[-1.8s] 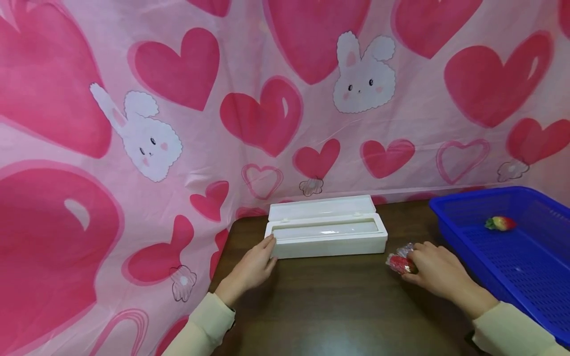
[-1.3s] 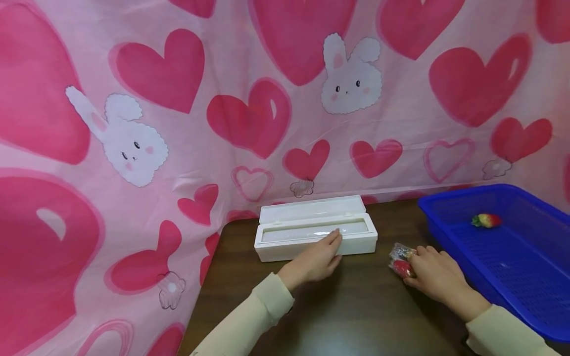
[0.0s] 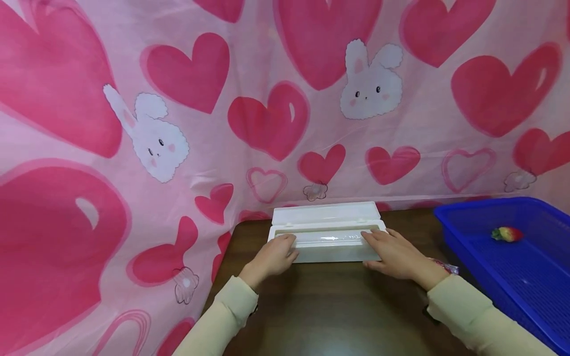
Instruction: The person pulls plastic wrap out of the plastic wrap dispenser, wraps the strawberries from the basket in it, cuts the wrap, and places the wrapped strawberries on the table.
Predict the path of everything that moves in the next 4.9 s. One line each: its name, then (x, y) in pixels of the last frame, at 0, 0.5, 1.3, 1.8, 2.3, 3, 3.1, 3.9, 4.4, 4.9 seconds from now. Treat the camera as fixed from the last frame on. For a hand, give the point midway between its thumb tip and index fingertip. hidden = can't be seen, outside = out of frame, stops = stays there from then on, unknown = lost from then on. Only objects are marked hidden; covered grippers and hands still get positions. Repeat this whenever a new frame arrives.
sheet of clear plastic wrap: (330, 238) (328, 237) (326, 234) (326, 233) (326, 231) (326, 229) (325, 228) (324, 228) (332, 258) (335, 293)
left hand: (297, 252) (292, 247) (288, 237) (286, 233) (283, 230) (281, 226) (280, 226) (266, 238) (262, 276) (276, 330)
right hand: (366, 251) (363, 240) (369, 233) (370, 230) (372, 223) (376, 222) (378, 221) (394, 231) (408, 269) (399, 326)

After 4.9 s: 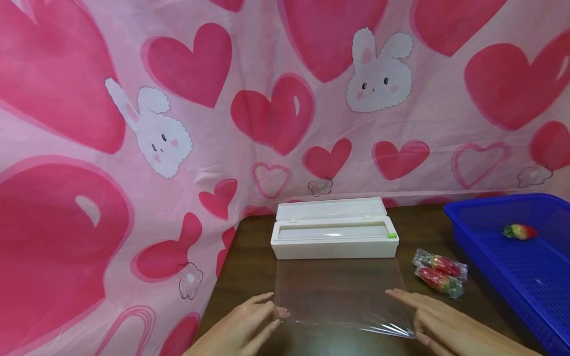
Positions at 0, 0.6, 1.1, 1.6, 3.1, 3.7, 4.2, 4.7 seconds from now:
red and yellow strawberry: (520, 232) (520, 232) (520, 232) (520, 232) (520, 232) (520, 232) (515, 227) (510, 223)
sheet of clear plastic wrap: (340, 292) (339, 296) (341, 300) (343, 303) (341, 293) stops
left hand: (280, 328) (288, 348) outside (293, 353) (299, 300) stops
right hand: (406, 326) (392, 329) outside outside (387, 302) (497, 189) unknown

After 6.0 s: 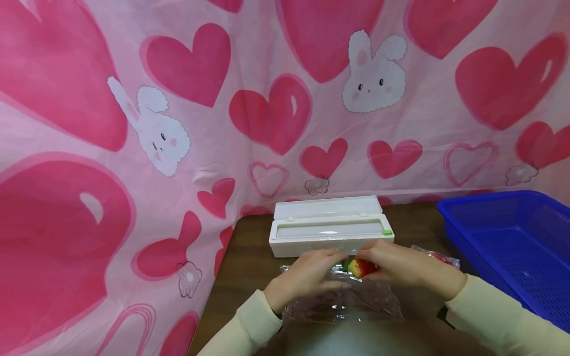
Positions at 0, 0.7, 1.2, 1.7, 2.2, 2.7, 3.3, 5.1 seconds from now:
red and yellow strawberry: (360, 267) (343, 272) (340, 283) stops
sheet of clear plastic wrap: (342, 298) (342, 298) (342, 298) (340, 293) (339, 290) (338, 285) (339, 277) (335, 278)
left hand: (352, 275) (342, 279) (336, 289) (323, 290) (290, 322) (289, 308) (289, 284) (290, 293)
right hand: (362, 277) (346, 281) (344, 291) (358, 288) (400, 327) (398, 313) (389, 280) unknown

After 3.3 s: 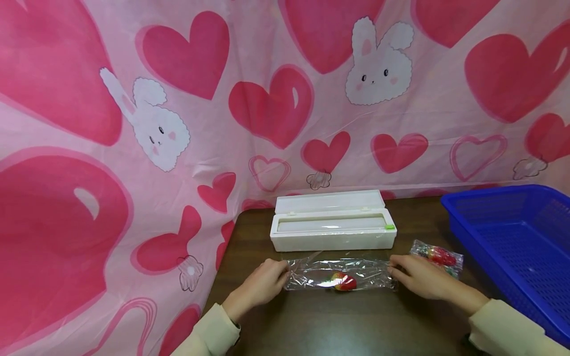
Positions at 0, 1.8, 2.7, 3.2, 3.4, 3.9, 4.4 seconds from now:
red and yellow strawberry: (342, 282) (342, 282) (340, 278) (340, 269) stops
sheet of clear plastic wrap: (340, 273) (336, 274) (336, 269) (337, 266) stops
left hand: (290, 279) (291, 288) (287, 284) (293, 267) (293, 266) (315, 268) (293, 272)

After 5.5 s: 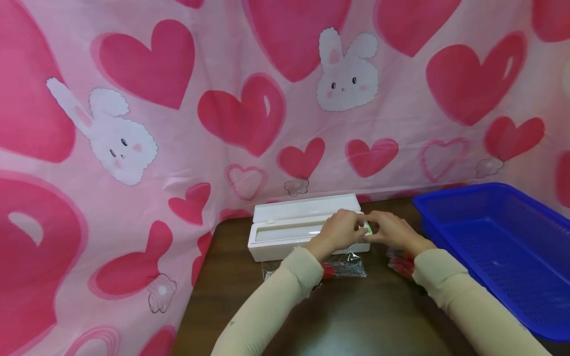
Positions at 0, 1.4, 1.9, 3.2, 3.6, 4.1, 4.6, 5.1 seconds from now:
red and yellow strawberry: (327, 271) (327, 271) (327, 271) (320, 271) (323, 284) (328, 303) (327, 299) (326, 290)
sheet of clear plastic wrap: (338, 268) (338, 268) (338, 268) (295, 270) (298, 282) (301, 292) stops
green slide cutter of the dispenser: (366, 230) (253, 242) stops
left hand: (365, 232) (255, 242) (257, 248) (271, 284) (270, 296) (270, 316) (269, 307) (272, 292)
right hand: (360, 234) (359, 229) (360, 230) (358, 277) (364, 290) (374, 312) (375, 305) (366, 289)

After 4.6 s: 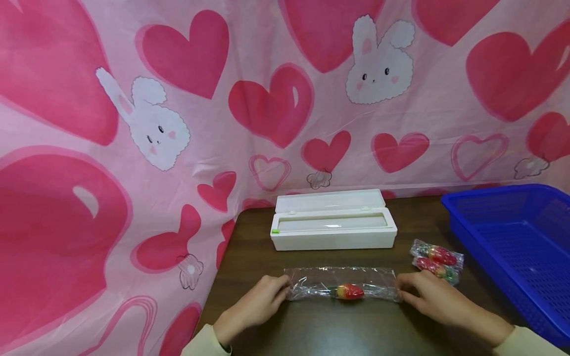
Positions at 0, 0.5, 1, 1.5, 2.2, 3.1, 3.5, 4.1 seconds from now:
red and yellow strawberry: (348, 292) (347, 283) (347, 281) (348, 280) (348, 273) (348, 268) (348, 266) (340, 264)
sheet of clear plastic wrap: (342, 284) (342, 281) (341, 279) (341, 279) (341, 274) (339, 268) (333, 267) (334, 264)
left hand: (292, 295) (294, 282) (309, 290) (298, 292) (296, 276) (296, 276) (306, 267) (331, 270)
right hand: (399, 301) (389, 285) (376, 290) (388, 295) (386, 275) (384, 277) (352, 264) (346, 270)

